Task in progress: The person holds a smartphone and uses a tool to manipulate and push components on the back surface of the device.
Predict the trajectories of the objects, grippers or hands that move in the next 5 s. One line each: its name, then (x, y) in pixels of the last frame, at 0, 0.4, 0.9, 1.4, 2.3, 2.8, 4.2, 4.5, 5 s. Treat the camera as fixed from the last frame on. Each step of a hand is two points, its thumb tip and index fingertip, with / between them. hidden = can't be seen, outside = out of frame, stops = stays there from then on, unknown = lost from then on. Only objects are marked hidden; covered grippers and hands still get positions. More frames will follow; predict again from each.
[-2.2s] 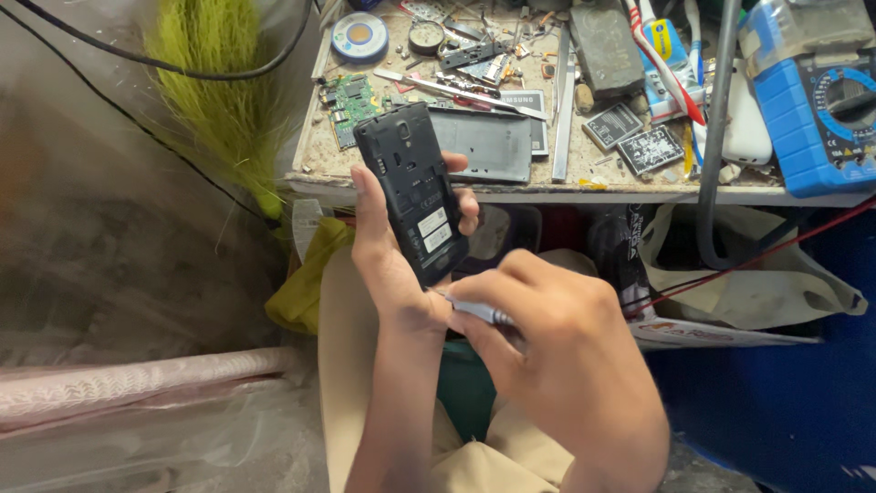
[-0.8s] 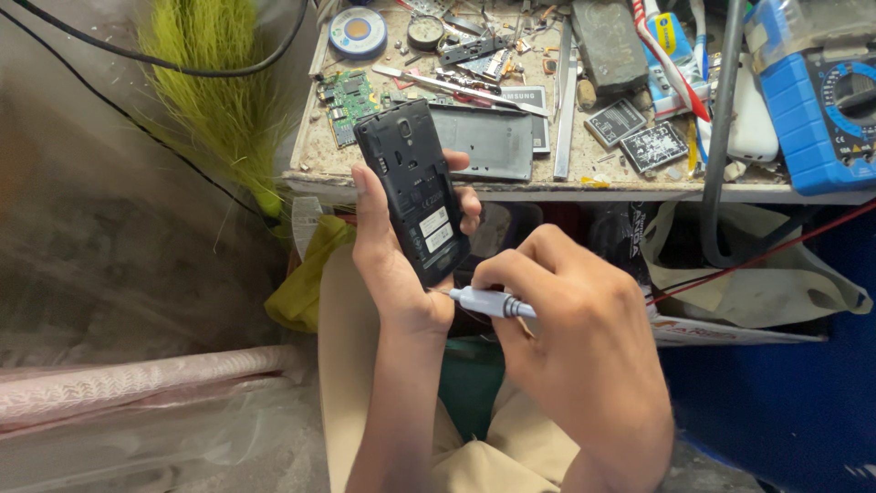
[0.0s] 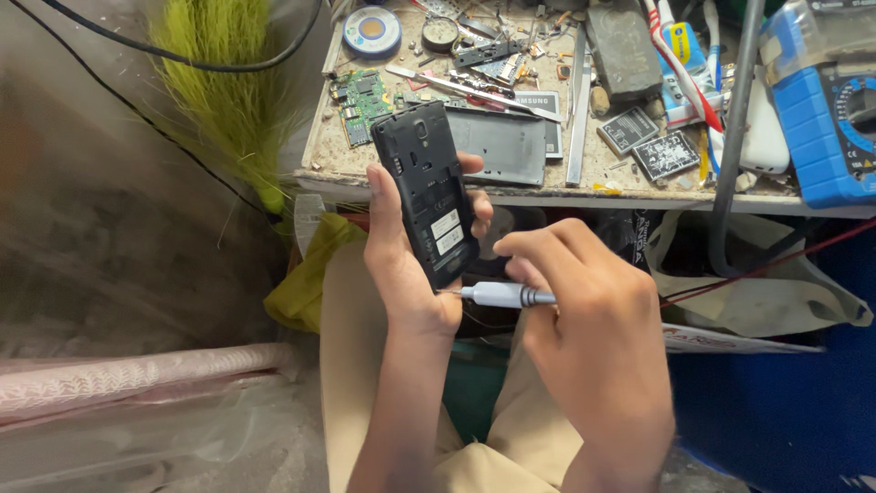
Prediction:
small silver screwdriver: (498, 294) (495, 304) (504, 289) (500, 295) (502, 291) (500, 294) hidden (484, 310) hidden
left hand: (362, 171)/(445, 151) (365, 171)/(443, 146) (366, 174)/(451, 155) (364, 172)/(456, 158) (363, 175)/(449, 156) (357, 171)/(458, 160) (364, 180)/(450, 162) (364, 175)/(456, 166) (362, 178)/(442, 156)
right hand: (542, 293)/(508, 242) (464, 313)/(479, 271) (557, 293)/(517, 228) (485, 306)/(492, 253) (473, 299)/(494, 238) (472, 315)/(477, 233) (486, 312)/(437, 276) (462, 326)/(449, 274) (453, 337)/(439, 286)

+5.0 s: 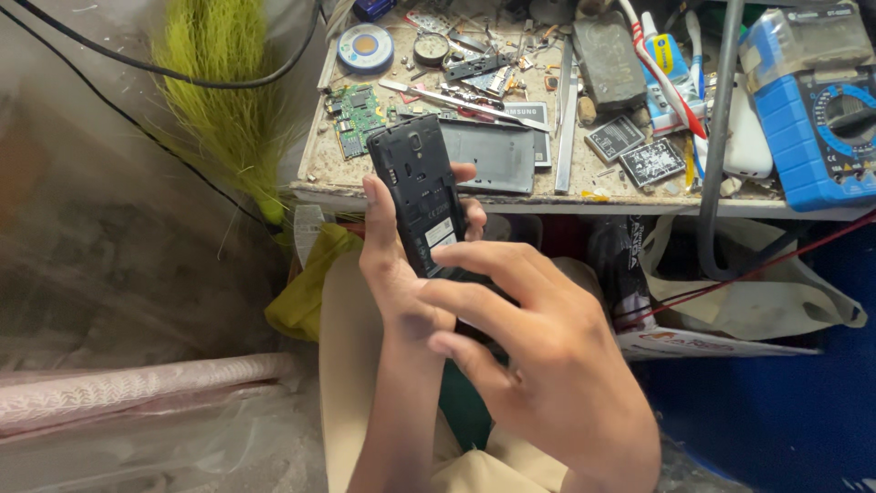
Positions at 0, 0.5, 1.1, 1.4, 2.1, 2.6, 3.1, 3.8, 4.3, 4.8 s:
small silver screwdriver: hidden hidden (470, 310) (469, 310) (466, 310) (483, 312) (477, 312) (474, 325) (476, 331) (470, 324)
right hand: (448, 342)/(433, 293) (452, 323)/(428, 283) (473, 310)/(440, 280) (453, 345)/(425, 300) (475, 306)/(447, 265) (460, 316)/(444, 276) (466, 311)/(447, 275) (455, 332)/(429, 294) (460, 337)/(428, 302) (457, 337)/(416, 314)

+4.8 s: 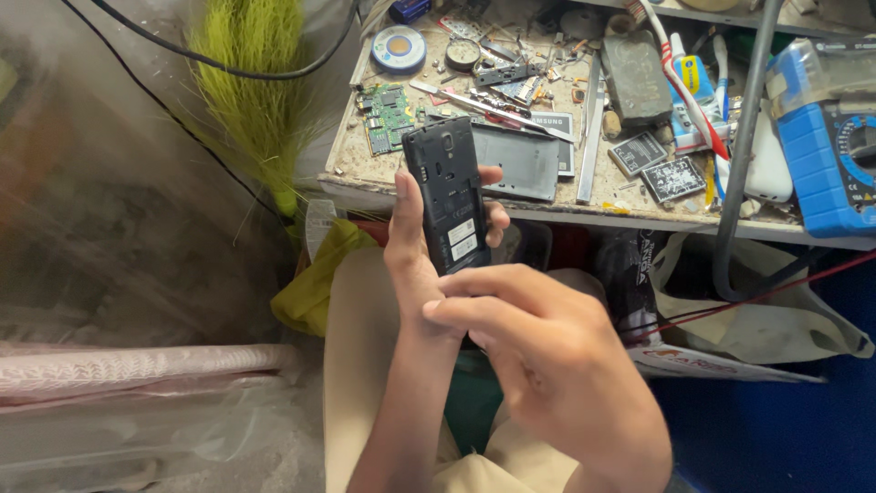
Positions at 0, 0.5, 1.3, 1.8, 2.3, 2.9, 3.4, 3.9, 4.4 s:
small silver screwdriver: (492, 322) (486, 315) (479, 310) (475, 307) hidden hidden hidden hidden hidden
right hand: (477, 334)/(441, 308) (488, 345)/(428, 327) (488, 315)/(459, 283) (491, 344)/(433, 319) (492, 337)/(447, 309) (489, 343)/(440, 318) (481, 316)/(462, 281) (484, 343)/(436, 314) (486, 316)/(460, 283)

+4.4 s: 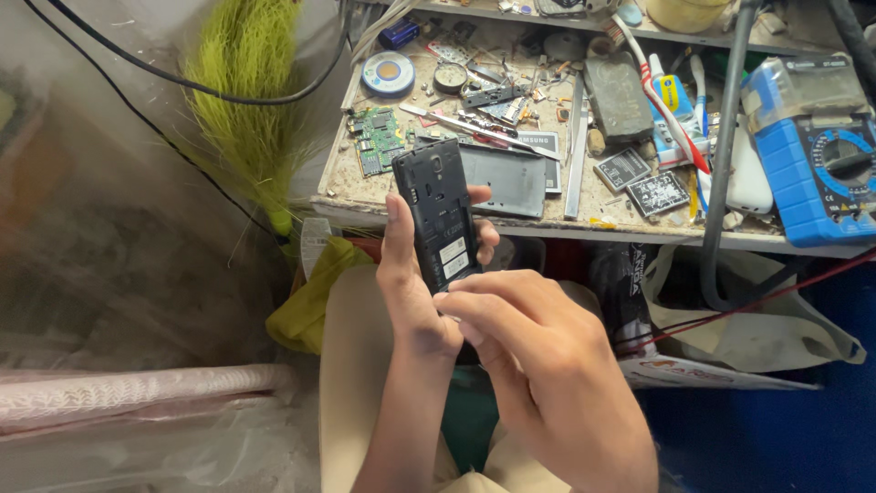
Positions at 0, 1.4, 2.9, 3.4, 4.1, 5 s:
small silver screwdriver: hidden hidden (486, 330) (488, 324) (495, 336) (510, 331)
right hand: (477, 335)/(451, 303) (469, 347)/(435, 323) (489, 326)/(466, 293) (486, 305)/(472, 273) (475, 355)/(450, 283) (475, 331)/(459, 275)

